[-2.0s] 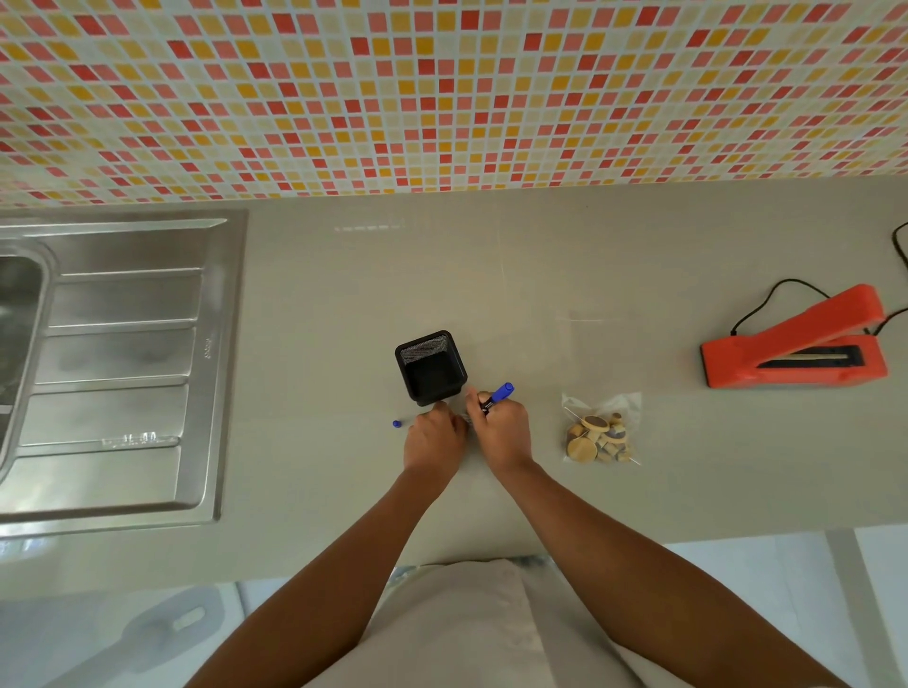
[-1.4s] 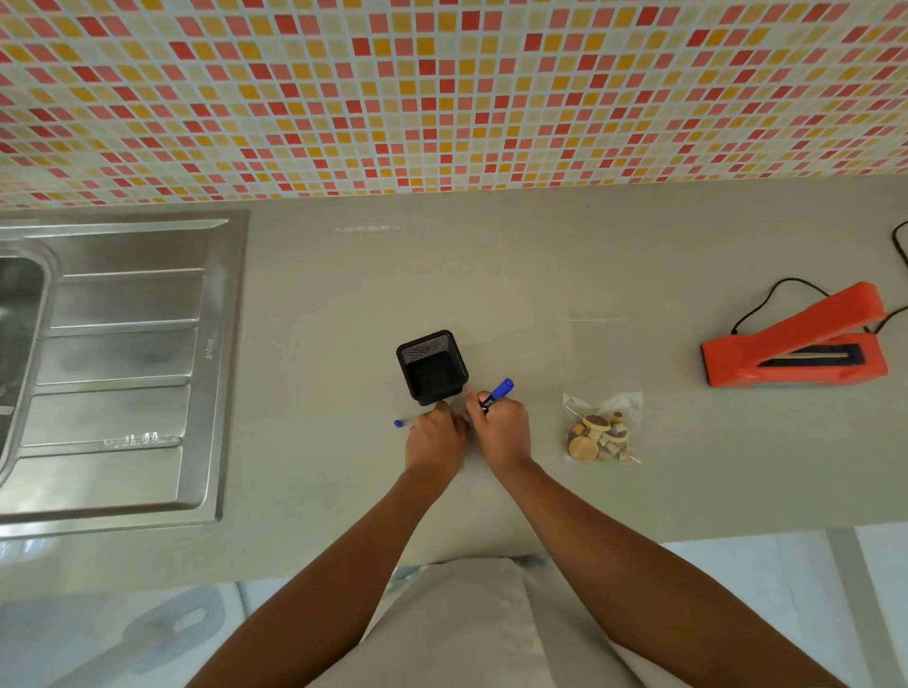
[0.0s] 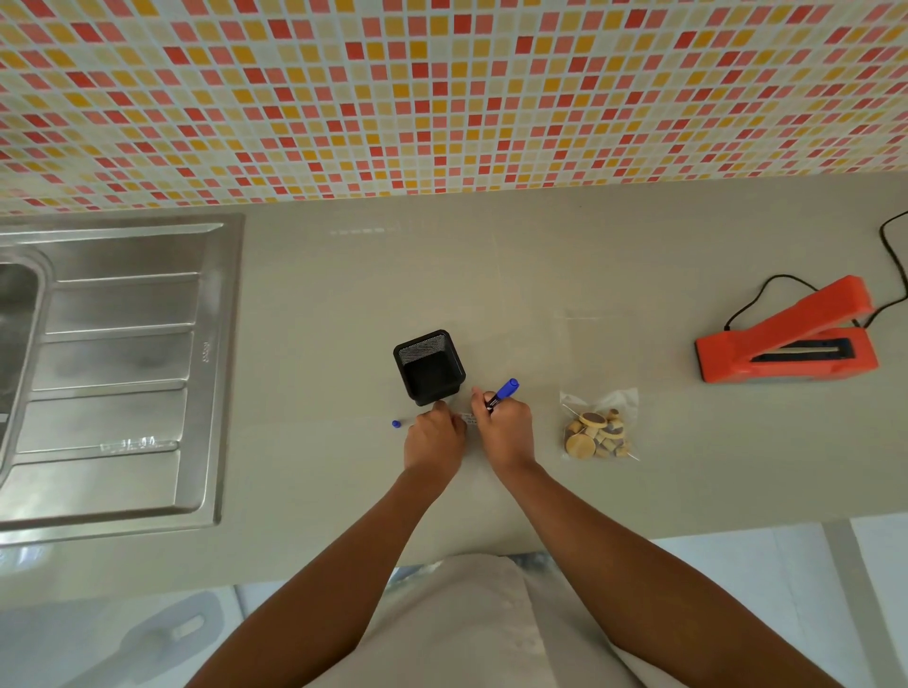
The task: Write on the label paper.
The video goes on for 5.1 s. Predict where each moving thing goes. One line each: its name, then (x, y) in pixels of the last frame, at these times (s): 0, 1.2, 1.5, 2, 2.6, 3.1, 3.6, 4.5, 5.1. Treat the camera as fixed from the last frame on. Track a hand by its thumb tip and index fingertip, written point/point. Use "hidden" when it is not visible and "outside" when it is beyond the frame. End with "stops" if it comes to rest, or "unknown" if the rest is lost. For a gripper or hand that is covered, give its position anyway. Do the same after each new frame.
small blue marker cap: (402, 423) (402, 423) (402, 423) (402, 423) (402, 423) (391, 422) (448, 431) (459, 426) (467, 420)
white label sticker: (470, 420) (470, 421) (469, 420) (471, 419) (464, 426) hidden hidden (483, 388) (483, 388)
left hand: (451, 414)/(445, 425) (450, 413)/(445, 425) (451, 413)/(446, 424) (452, 416)/(447, 427) (450, 422)/(449, 435) (402, 422)/(394, 424) (444, 435)/(449, 433) (451, 433)/(459, 430) (461, 424)/(468, 428)
right hand: (477, 393)/(484, 425) (475, 397)/(481, 428) (475, 396)/(480, 428) (482, 393)/(485, 427) (483, 387)/(467, 414) stops

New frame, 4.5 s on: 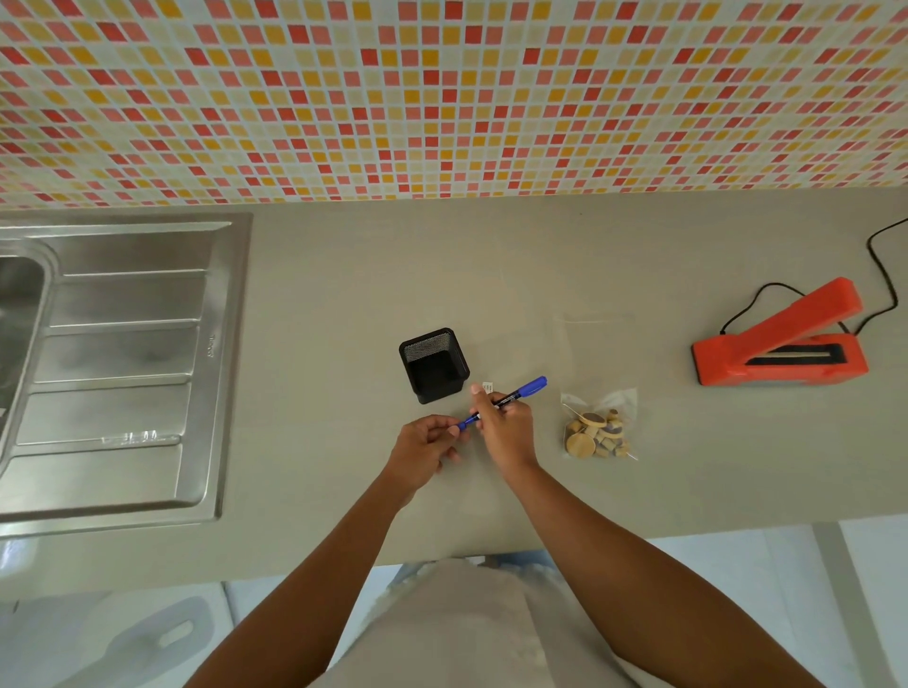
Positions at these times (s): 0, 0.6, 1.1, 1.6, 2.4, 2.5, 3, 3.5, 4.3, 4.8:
blue marker pen: (504, 401) (503, 396) (493, 393) (498, 392) (416, 352) (404, 358) (434, 342) (427, 357) (429, 361) (444, 353)
small blue marker cap: (461, 424) (469, 417) (464, 407) (471, 405) (373, 341) (378, 325) (414, 303) (422, 332) (424, 336) (449, 328)
left hand: (454, 430)/(462, 427) (464, 421)/(470, 425) (457, 409)/(463, 415) (463, 407)/(473, 416) (383, 340)/(386, 349) (386, 329)/(387, 337) (419, 307)/(419, 317) (426, 335)/(423, 337) (429, 345)/(419, 346) (430, 344)/(418, 335)
right hand: (475, 387)/(472, 420) (474, 384)/(468, 417) (478, 385)/(472, 421) (480, 387)/(477, 420) (484, 402)/(482, 385) (486, 403)/(482, 387) (492, 398)/(496, 379) (497, 401)/(491, 401) (481, 400)/(476, 386) (481, 402)/(470, 377)

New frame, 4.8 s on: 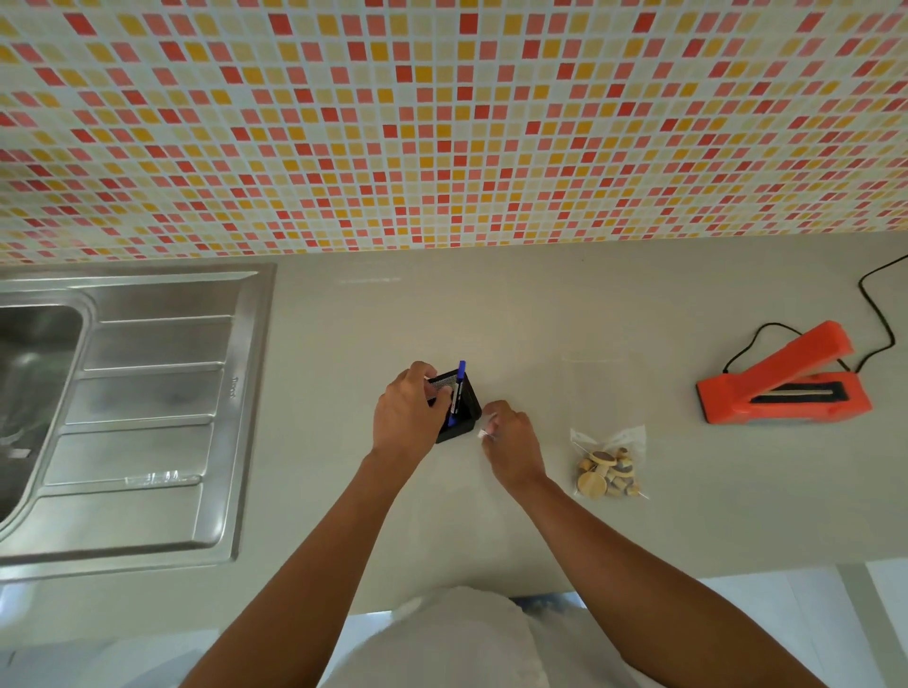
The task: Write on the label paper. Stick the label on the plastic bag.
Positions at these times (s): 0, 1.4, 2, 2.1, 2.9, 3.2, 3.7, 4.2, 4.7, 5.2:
white label sticker: (488, 427) (622, 370) (693, 343) (706, 342) (712, 329) (711, 327) (715, 331) (669, 350) (523, 360) (455, 369)
white label backing paper: hidden hidden hidden hidden hidden hidden hidden (685, 336) (574, 363) (491, 422)
left hand: (444, 385)/(432, 376) (598, 371)/(601, 364) (677, 348)/(679, 338) (701, 362)/(707, 344) (715, 338)/(709, 325) (708, 336)/(703, 325) (698, 336)/(723, 338) (637, 358)/(672, 362) (507, 365)/(531, 371) (438, 374)/(459, 379)
right hand: (493, 441)/(481, 416) (668, 366)/(659, 350) (704, 347)/(707, 331) (711, 346)/(712, 331) (720, 339)/(714, 322) (723, 338)/(717, 322) (724, 332)/(718, 331) (713, 337)/(703, 341) (594, 362)/(588, 367) (500, 421)/(498, 427)

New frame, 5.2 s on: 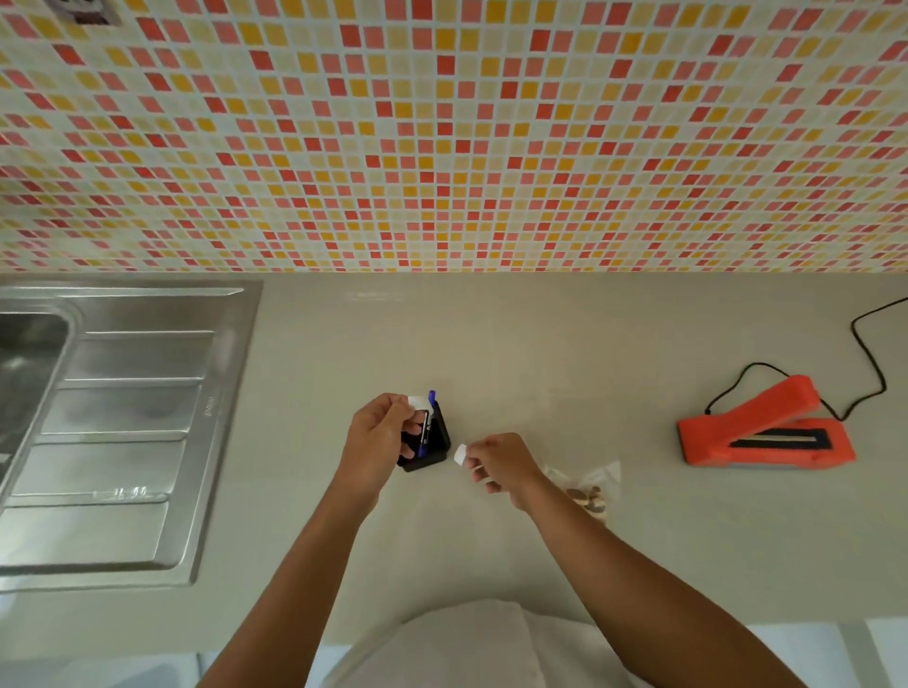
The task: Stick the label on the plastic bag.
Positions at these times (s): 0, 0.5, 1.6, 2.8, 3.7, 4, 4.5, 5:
white label sticker: (418, 403) (428, 404) (447, 413) (603, 432) (586, 452) (582, 450) stops
white label backing paper: (461, 454) (445, 470) (448, 463) stops
left hand: (402, 407)/(422, 414) (411, 406)/(427, 420) (432, 410)/(449, 423) (575, 433)/(606, 430) (576, 455)/(580, 460) (572, 453)/(575, 458) (568, 456)/(569, 465) (563, 452)/(565, 465)
right hand: (469, 454)/(467, 461) (457, 470)/(454, 476) (480, 455)/(468, 461) (606, 435)/(606, 424) (596, 458)/(595, 455) (592, 456)/(590, 455) stops

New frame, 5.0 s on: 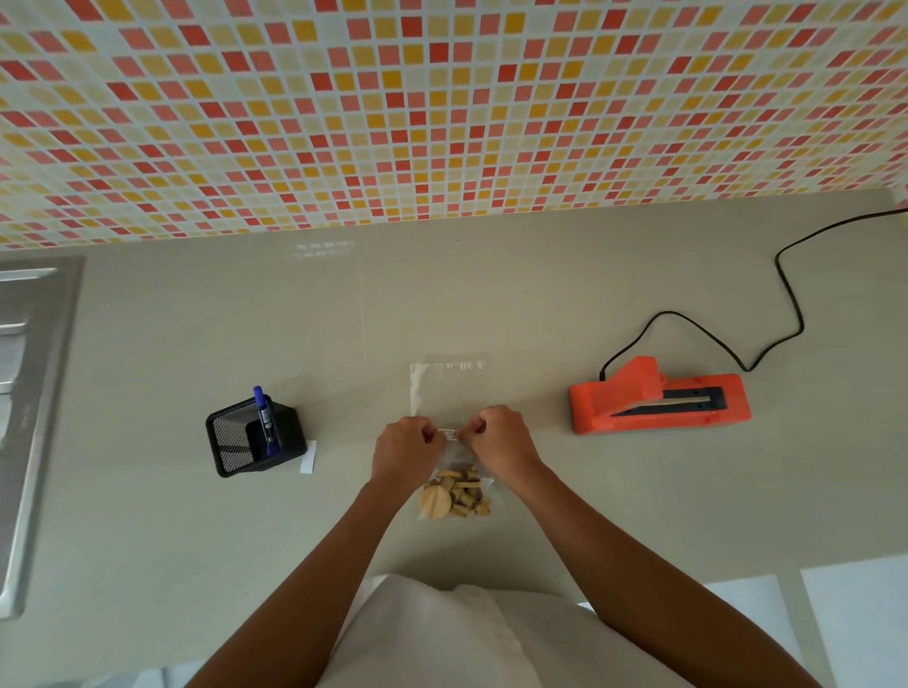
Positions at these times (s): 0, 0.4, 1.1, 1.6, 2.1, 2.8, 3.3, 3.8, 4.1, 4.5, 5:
white label sticker: (451, 433) (451, 433) (451, 434) (451, 434) (449, 436) (453, 435) (452, 436) (449, 436) (452, 445) (446, 424) (433, 336)
clear plastic bag of biscuits: (454, 470) (454, 470) (454, 470) (454, 470) (454, 470) (454, 470) (454, 470) (454, 470) (454, 470) (450, 457) (438, 366)
left hand: (435, 434)/(437, 448) (436, 435)/(435, 452) (437, 435)/(436, 451) (443, 429)/(430, 448) (436, 433)/(422, 442) (434, 428)/(421, 439) (436, 428)/(422, 438) (429, 432)/(422, 440) (419, 434)/(405, 446) (415, 438)/(418, 439) (406, 348)/(406, 353)
right hand: (460, 433)/(468, 439) (461, 432)/(473, 443) (460, 434)/(470, 445) (453, 432)/(469, 442) (462, 432)/(476, 433) (470, 432)/(482, 432) (464, 435)/(480, 435) (464, 431)/(480, 435) (490, 438)/(499, 446) (480, 426)/(488, 447) (466, 336)/(468, 354)

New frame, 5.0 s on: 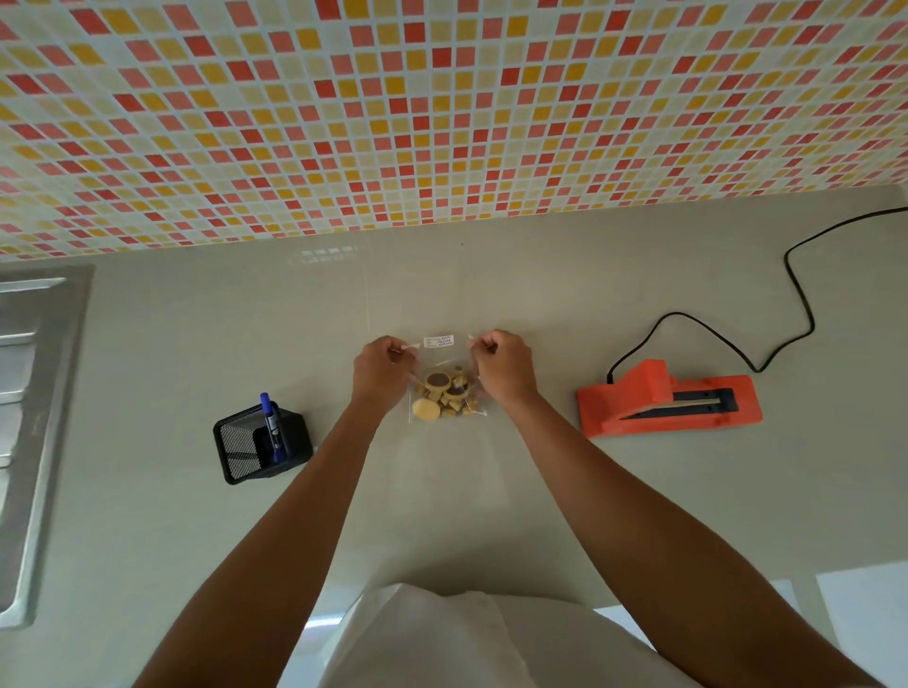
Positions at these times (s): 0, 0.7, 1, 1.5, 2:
orange heat sealer: (668, 404) (668, 404) (668, 404) (668, 404) (661, 386)
left hand: (412, 353)/(412, 358) (420, 365)/(394, 339) (457, 427)/(453, 383) (623, 466)/(583, 398) (622, 436)/(606, 395)
right hand: (472, 340)/(474, 358) (469, 377)/(476, 352) (494, 430)/(493, 416) (715, 453)/(720, 445) (738, 406)/(736, 373)

